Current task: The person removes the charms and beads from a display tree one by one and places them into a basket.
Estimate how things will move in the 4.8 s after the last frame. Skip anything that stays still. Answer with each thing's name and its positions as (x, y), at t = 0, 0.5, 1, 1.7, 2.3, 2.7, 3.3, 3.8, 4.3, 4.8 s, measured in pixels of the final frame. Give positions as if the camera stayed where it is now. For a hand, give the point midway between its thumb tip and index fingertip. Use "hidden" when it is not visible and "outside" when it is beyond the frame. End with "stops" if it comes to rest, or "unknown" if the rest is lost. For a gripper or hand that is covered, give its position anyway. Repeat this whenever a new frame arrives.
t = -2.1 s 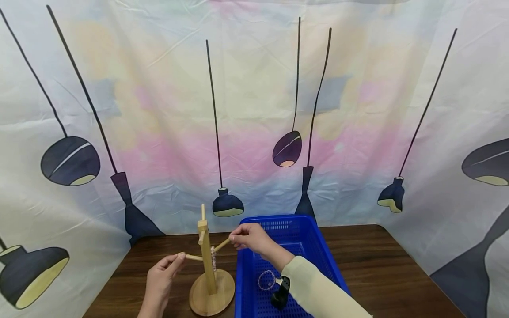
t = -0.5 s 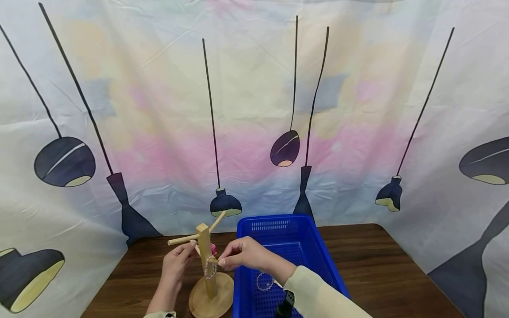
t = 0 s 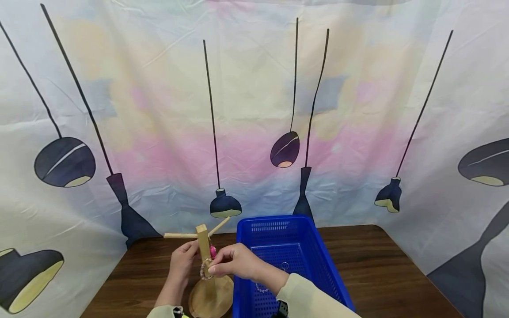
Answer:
left hand: (194, 244) (198, 244) (202, 243) (171, 231) stops

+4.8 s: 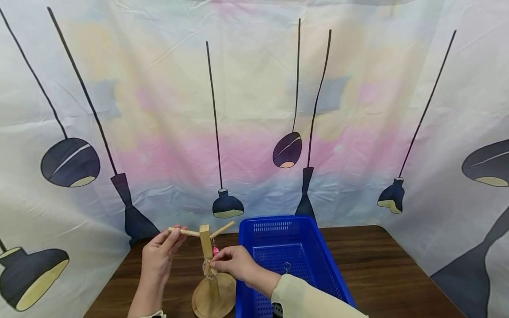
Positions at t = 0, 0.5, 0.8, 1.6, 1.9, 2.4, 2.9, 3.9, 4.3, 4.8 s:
pale pink bead bracelet: (210, 270) (209, 273) (209, 274) (209, 276) (209, 278) (210, 290) (220, 285) (259, 266) stops
right hand: (204, 267) (203, 269) (204, 269) (203, 272) (202, 274) (201, 280) (214, 275) (252, 261) (255, 260) (257, 259)

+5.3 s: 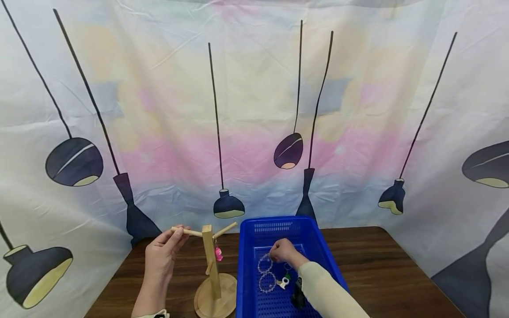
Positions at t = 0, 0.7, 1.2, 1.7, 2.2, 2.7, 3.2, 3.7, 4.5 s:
right hand: (267, 258) (268, 261) (271, 261) (272, 261) (271, 262) (271, 263) (271, 263) (273, 254) (254, 241)

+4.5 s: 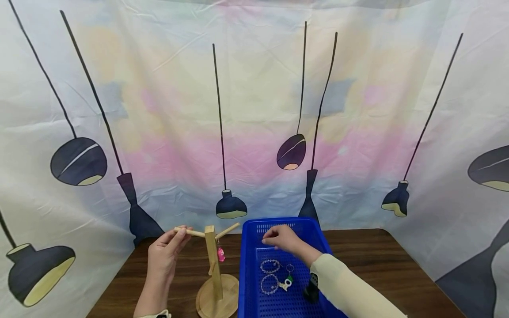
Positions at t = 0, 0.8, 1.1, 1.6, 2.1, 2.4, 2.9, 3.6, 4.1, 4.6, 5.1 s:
pink charm keychain: (221, 254) (221, 254) (220, 254) (218, 258) (212, 262) (210, 266) stops
left hand: (178, 228) (178, 228) (179, 227) (181, 221) (196, 214) (203, 213) (193, 211) (179, 248) (181, 254) stops
right hand: (256, 242) (231, 224) (230, 226) (225, 237) (206, 251) (196, 255) (194, 256) (194, 256) (193, 256) (194, 256) (204, 243)

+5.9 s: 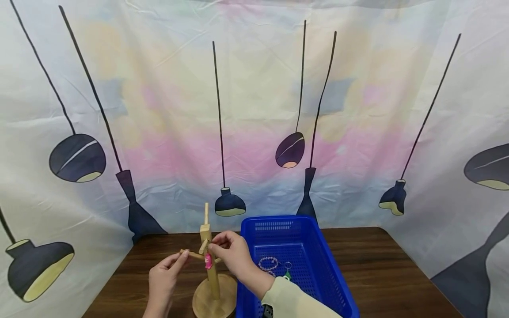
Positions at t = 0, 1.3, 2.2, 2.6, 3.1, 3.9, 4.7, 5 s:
pink charm keychain: (208, 261) (206, 267) (207, 275) (229, 277) (257, 266) (277, 297) stops
right hand: (203, 246) (199, 252) (202, 259) (224, 260) (252, 254) (273, 282) (267, 282) (266, 281)

